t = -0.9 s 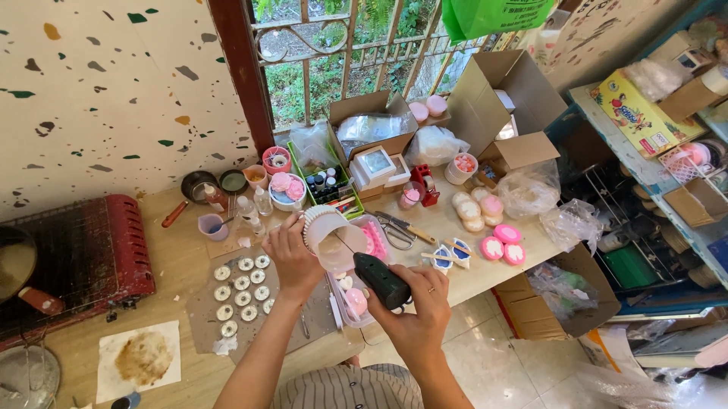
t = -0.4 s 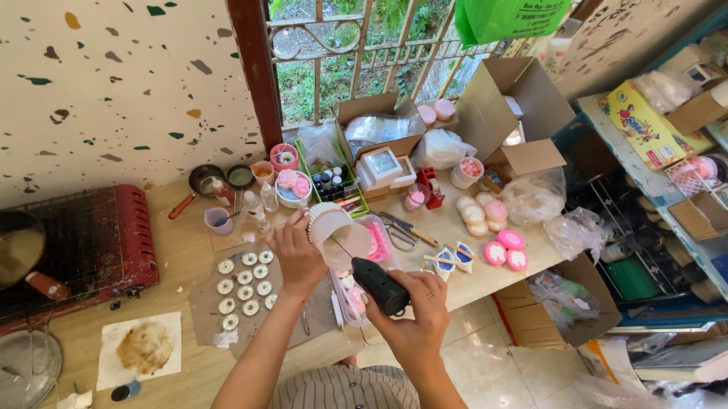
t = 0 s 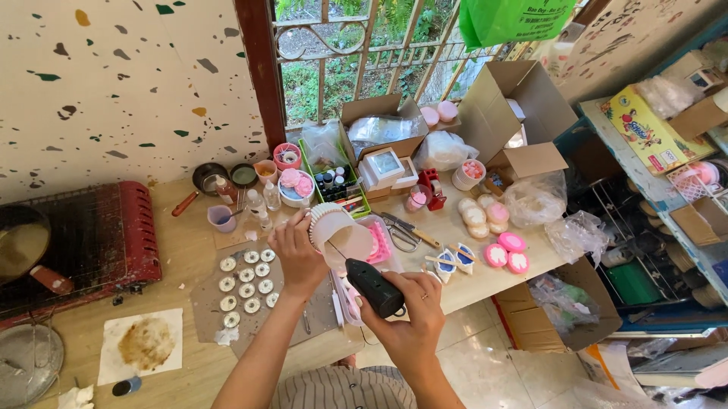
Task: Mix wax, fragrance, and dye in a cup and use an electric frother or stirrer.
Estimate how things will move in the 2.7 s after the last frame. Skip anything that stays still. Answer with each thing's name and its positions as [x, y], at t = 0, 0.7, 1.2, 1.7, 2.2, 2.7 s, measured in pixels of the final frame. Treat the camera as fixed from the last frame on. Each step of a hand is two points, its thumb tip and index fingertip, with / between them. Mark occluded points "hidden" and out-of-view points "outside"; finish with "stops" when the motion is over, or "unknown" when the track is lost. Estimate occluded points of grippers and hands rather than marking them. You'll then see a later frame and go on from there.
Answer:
translucent plastic mixing cup: [342, 239] [314, 243] [300, 243] [273, 249] [234, 268] [211, 301]
black electric frother: [374, 287] [356, 277] [338, 285] [314, 289] [303, 290] [300, 284]
left hand: [332, 237]/[309, 216] [311, 244]/[278, 223] [292, 243]/[263, 226] [269, 250]/[231, 237] [233, 275]/[191, 262] [230, 312]/[176, 304]
right hand: [365, 298]/[387, 274] [349, 288]/[368, 264] [331, 296]/[348, 271] [313, 303]/[327, 274] [304, 301]/[314, 275] [313, 286]/[312, 277]

